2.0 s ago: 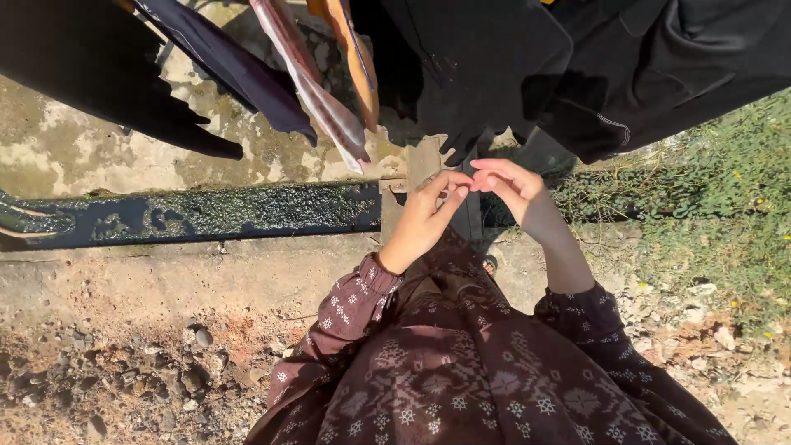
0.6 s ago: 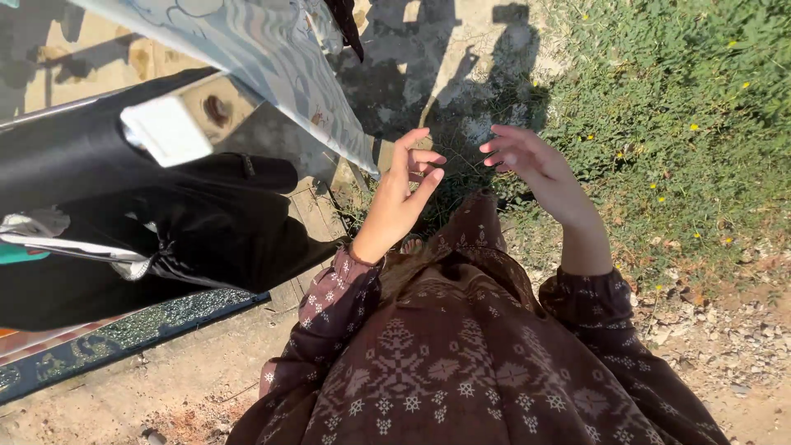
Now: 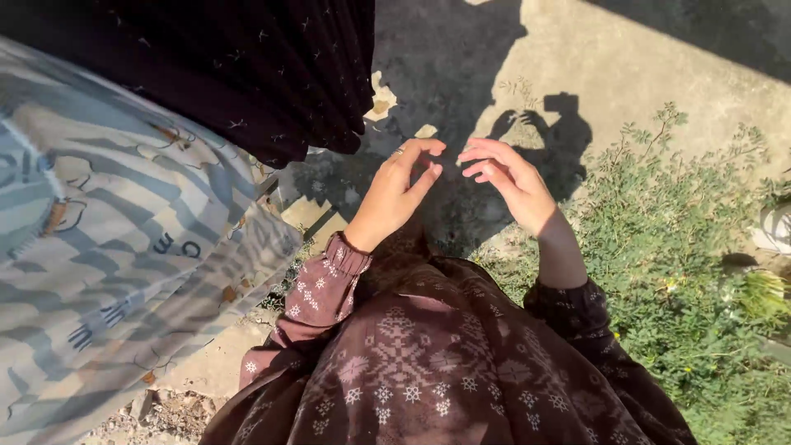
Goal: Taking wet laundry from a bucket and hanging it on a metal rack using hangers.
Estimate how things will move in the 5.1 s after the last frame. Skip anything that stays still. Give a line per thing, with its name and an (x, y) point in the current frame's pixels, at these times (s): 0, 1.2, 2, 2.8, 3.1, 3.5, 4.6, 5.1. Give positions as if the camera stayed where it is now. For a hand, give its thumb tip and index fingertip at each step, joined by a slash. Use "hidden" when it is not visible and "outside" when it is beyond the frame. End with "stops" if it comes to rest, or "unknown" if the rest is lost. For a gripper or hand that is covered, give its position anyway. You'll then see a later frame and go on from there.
left hand: (438, 172)/(439, 150) outside outside outside outside outside outside outside
right hand: (483, 168)/(468, 143) outside outside outside outside outside outside outside

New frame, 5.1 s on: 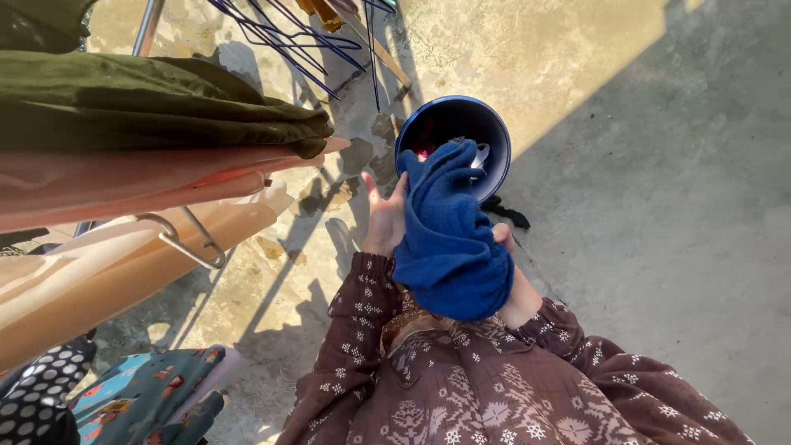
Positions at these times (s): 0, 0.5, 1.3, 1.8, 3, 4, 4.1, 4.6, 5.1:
blue towel: (450, 235) (478, 174) (520, 188) (482, 115) (445, 85) (515, 155) (495, 144) (557, 197) (513, 182)
left hand: (369, 172)/(410, 164) (455, 176)/(472, 159) (505, 186)/(502, 164) (525, 192)/(527, 178) (505, 140)/(521, 161) (512, 145)/(499, 133) (532, 149)/(512, 130) (535, 216)/(588, 258) (487, 165)/(521, 141)
right hand: (488, 240)/(453, 228) (559, 186)/(512, 164) (552, 185)/(541, 195) unknown

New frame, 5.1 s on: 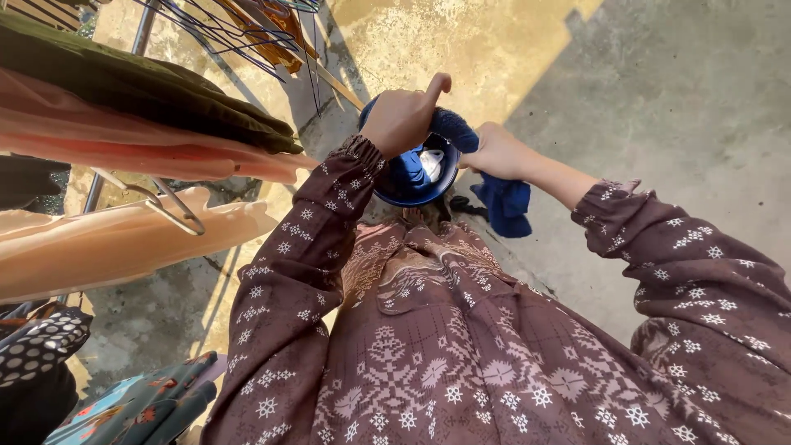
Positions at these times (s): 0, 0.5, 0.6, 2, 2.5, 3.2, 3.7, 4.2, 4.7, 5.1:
blue towel: (454, 130) (389, 36) (411, 39) (331, 69) (489, 91) (449, 140) (351, 137) (320, 118) (316, 121) (329, 112)
left hand: (425, 112)/(443, 79) (423, 61)/(461, 90) (423, 48)/(476, 103) (435, 80)/(460, 108) (457, 171)/(476, 128) (447, 87)/(431, 68) (375, 49)/(392, 72) (394, 56)/(395, 85) (380, 78)/(409, 80) (404, 66)/(420, 71)
right hand: (463, 160)/(475, 163) (461, 84)/(431, 75) (495, 72)/(502, 37) (468, 68)/(441, 45) (518, 20)/(544, 35) (422, 173)/(421, 175) (391, 118)/(422, 95) (406, 147)/(408, 122) (423, 160)/(432, 133) (422, 59)/(440, 50)

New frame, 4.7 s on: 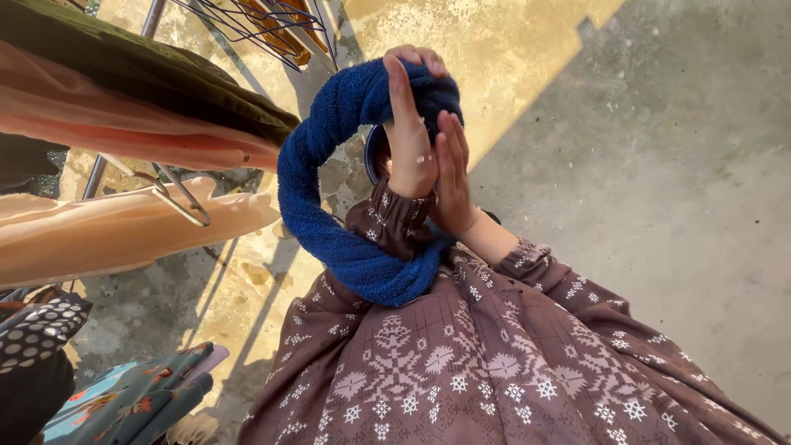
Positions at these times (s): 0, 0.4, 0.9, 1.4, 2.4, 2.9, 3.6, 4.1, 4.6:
blue towel: (336, 109) (350, 99) (332, 92) (322, 112) (376, 171) (382, 165) (397, 134) (555, 110) (585, 98)
left hand: (405, 68)/(433, 72) (436, 56)/(449, 63) (450, 24)/(445, 39) (383, 15)/(385, 10) (503, 94)/(494, 100) (514, 80)/(502, 88) (364, 85)/(375, 93) (389, 50)/(404, 14) (439, 20)/(483, 23)
right hand: (442, 155)/(455, 128) (447, 51)/(468, 43) (436, 116)/(427, 60) (463, 149)/(447, 133) (469, 86)/(448, 91) (429, 130)/(442, 99) (562, 58)/(546, 57) (736, 110)/(722, 87) (665, 80)/(660, 38)

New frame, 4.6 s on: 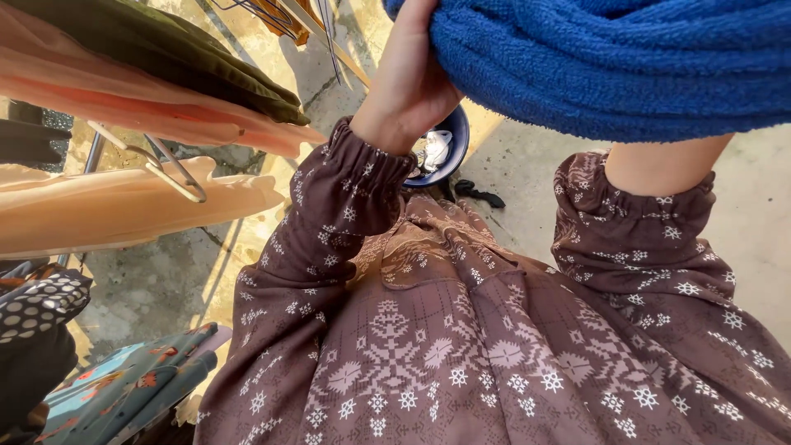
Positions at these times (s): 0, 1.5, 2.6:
blue towel: (593, 62) (437, 132) (469, 115)
left hand: outside (445, 62)/(464, 71) (571, 122)/(572, 22)
right hand: (682, 37)/outside (446, 248)/(433, 217) outside/(589, 15)

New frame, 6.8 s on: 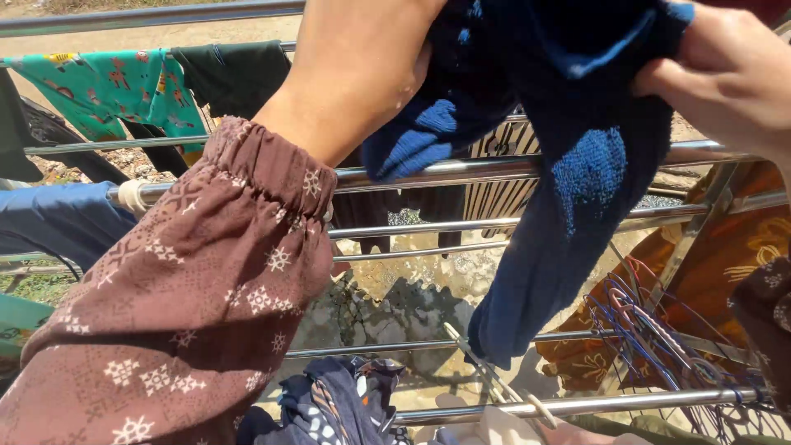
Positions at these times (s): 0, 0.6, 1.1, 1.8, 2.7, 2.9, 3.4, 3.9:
blue towel: (575, 136) (577, 222) (541, 220) (555, 231) (531, 226) (558, 222) (585, 217) (542, 216)
right hand: (629, 65)/(611, 54) (644, 77)/(642, 43) (588, 228)/(568, 211) (581, 225)/(548, 198) outside (789, 182)/outside outside (633, 277)/(613, 266)

